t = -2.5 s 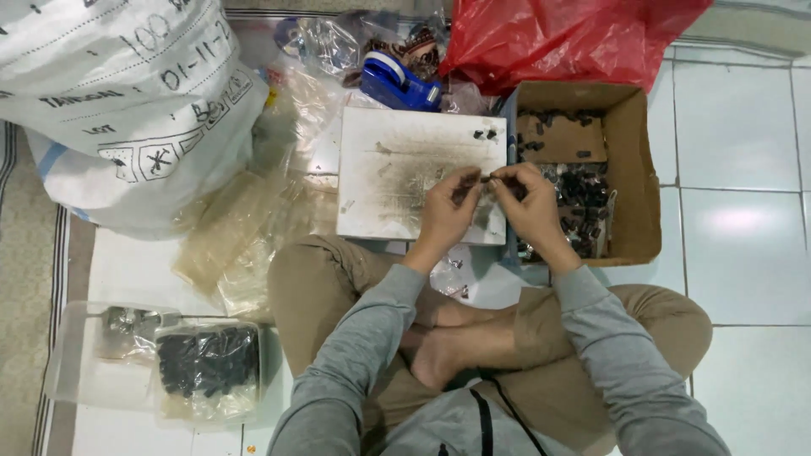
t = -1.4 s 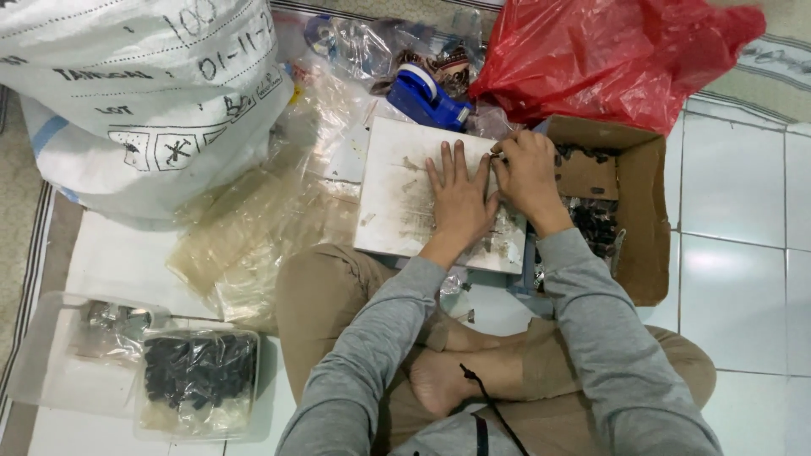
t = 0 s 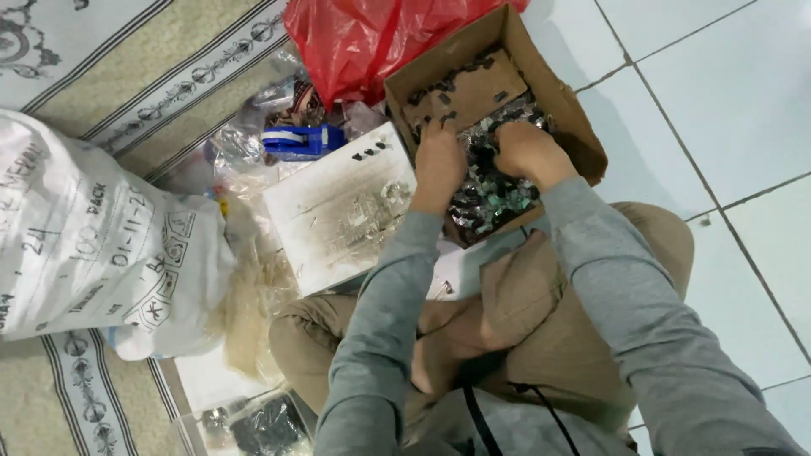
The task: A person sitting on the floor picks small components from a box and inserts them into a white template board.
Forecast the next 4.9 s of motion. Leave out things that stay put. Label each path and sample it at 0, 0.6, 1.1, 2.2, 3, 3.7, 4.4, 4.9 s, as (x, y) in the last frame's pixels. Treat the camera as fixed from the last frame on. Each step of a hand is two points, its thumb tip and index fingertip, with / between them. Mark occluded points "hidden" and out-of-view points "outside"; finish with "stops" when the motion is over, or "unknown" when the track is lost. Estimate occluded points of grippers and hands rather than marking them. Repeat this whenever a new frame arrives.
left hand: (459, 143)/(452, 131) (447, 121)/(449, 117) (458, 145)/(454, 136) (464, 166)/(465, 159) (472, 178)/(466, 169) (472, 159)/(469, 153) (387, 225)/(388, 214) (400, 221)/(397, 211)
right hand: (499, 151)/(503, 143) (504, 149)/(509, 145) (495, 133)/(502, 143) (503, 120)/(506, 133) (486, 134)/(487, 140) (481, 127)/(478, 122) (404, 218)/(399, 214) (404, 218)/(399, 215)

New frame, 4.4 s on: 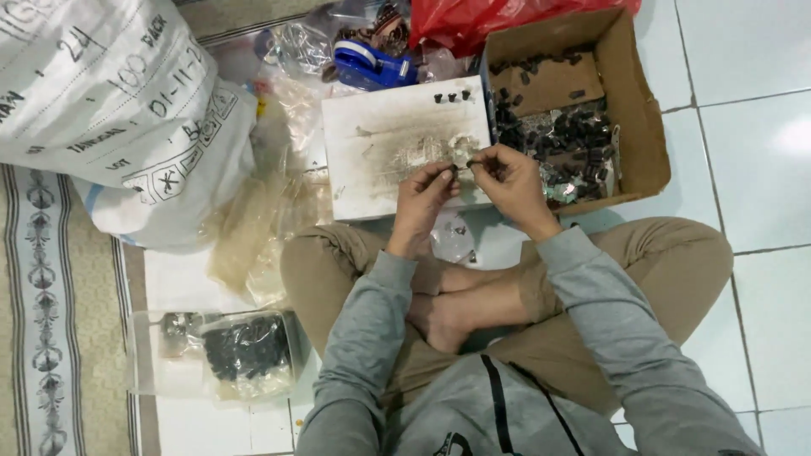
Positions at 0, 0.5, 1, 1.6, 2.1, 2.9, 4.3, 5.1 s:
small black component: (455, 167) (464, 166) (467, 165) (471, 173) (466, 165) (464, 172) (424, 103) (424, 112)
left hand: (447, 174)/(449, 165) (460, 174)/(458, 164) (459, 172)/(459, 163) (468, 178)/(468, 171) (460, 168)/(460, 159) (463, 177)/(464, 168) (440, 145)/(412, 108) (450, 138)/(416, 110)
right hand: (478, 167)/(473, 162) (475, 168)/(471, 164) (476, 166)/(473, 162) (478, 179)/(474, 174) (477, 174)/(474, 160) (469, 177)/(464, 175) (428, 108)/(424, 103) (492, 80)/(492, 74)

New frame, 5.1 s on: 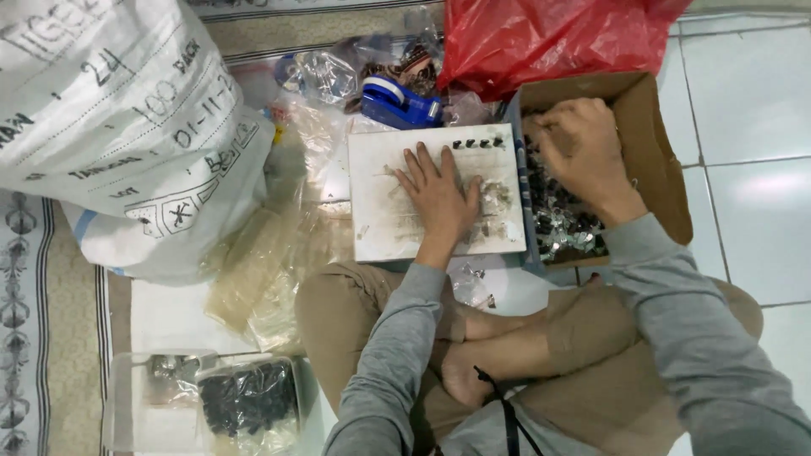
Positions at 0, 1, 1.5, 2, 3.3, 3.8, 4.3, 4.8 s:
left hand: (480, 180)/(446, 150) (542, 173)/(539, 168) (531, 157)/(524, 143) (541, 179)/(543, 171) (490, 213)/(488, 204) (480, 211)/(480, 206) (487, 215)/(487, 206) (491, 219)/(492, 212)
right hand: (538, 132)/(537, 126) (579, 200)/(586, 191) (620, 206)/(602, 185) (577, 180)/(574, 180) (564, 205)/(558, 196) (504, 210)/(503, 206) (509, 210)/(505, 207) (510, 217)/(501, 215)

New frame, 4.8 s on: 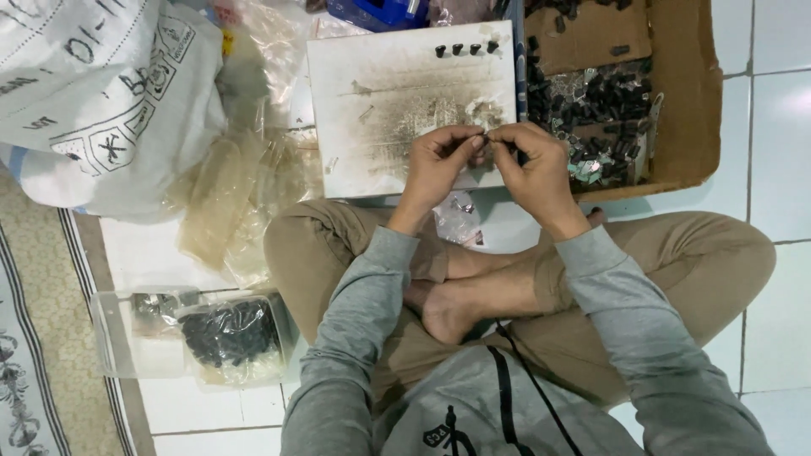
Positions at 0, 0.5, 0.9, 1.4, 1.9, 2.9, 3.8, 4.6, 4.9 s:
small black component: (485, 136) (487, 128) (486, 132) (462, 104) (417, 51) stops
left hand: (480, 139)/(482, 130) (478, 133)/(479, 123) (482, 138)/(482, 128) (456, 118)/(454, 95) (428, 101)/(397, 61) (440, 99)/(411, 66) (540, 112)/(539, 111) (567, 110)/(575, 103) (582, 101)/(584, 97)
right hand: (499, 137)/(488, 134) (498, 139)/(494, 124) (493, 139)/(489, 134) (475, 111)/(476, 103) (414, 55)/(413, 47) (526, 70)/(533, 52) (600, 140)/(592, 119) (592, 111)/(594, 100) (600, 102)/(600, 104)

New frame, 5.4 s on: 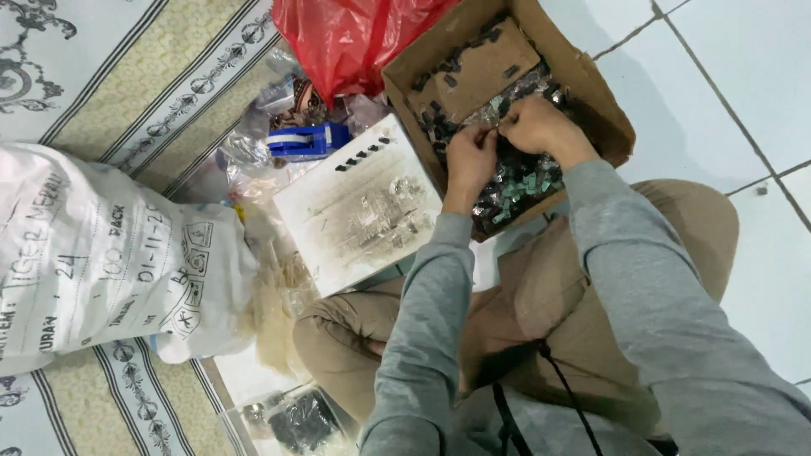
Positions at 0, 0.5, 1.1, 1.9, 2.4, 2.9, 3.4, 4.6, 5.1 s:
small black component: hidden hidden (439, 178) (397, 220) (404, 215) (410, 215) (403, 221) (326, 196) (302, 184)
left hand: (493, 131)/(492, 128) (489, 125)/(496, 129) (437, 183)/(450, 181) (391, 227)/(398, 218) (399, 223)/(398, 209) (401, 226)/(397, 215) (397, 231)/(390, 223) (321, 226)/(302, 207) (322, 211)/(295, 196)
right hand: (503, 122)/(507, 122) (510, 101)/(516, 113) (499, 112)/(500, 109) (420, 209)/(416, 206) (418, 209)/(417, 207) (419, 211)/(418, 209) (413, 215)/(412, 217) (328, 200)/(327, 195) (306, 187)/(299, 184)

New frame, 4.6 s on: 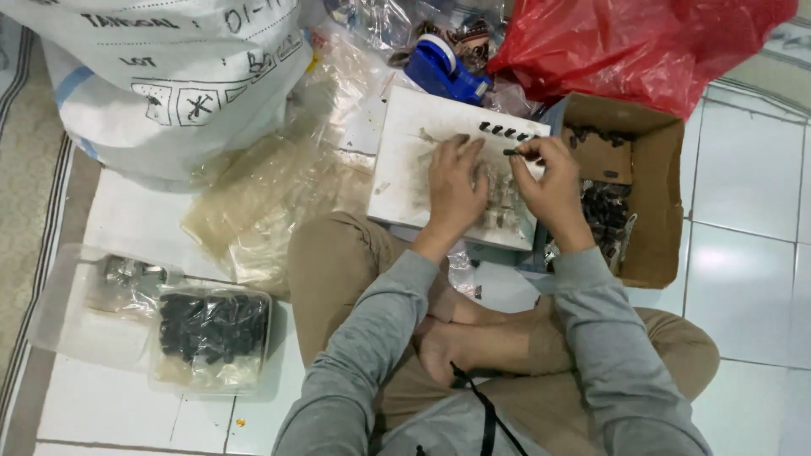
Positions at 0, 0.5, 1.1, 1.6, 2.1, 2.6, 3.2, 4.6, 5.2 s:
small black component: (511, 152) (471, 121) (473, 123) (485, 130) stops
left hand: (483, 168)/(483, 141) (468, 157)/(455, 123) (475, 160)/(463, 124) (504, 165)/(501, 157) (584, 237)/(596, 222) (570, 201)/(568, 200) (570, 209)/(565, 205) (560, 204)/(559, 202) (566, 203)/(563, 201)
right hand: (513, 157)/(518, 152) (472, 127)/(475, 120) (473, 129)/(476, 116) (605, 167)/(610, 149) (574, 239)/(578, 227) (603, 238)/(600, 238) (619, 230)/(612, 223) (592, 218)/(589, 211) (591, 206)/(593, 203)

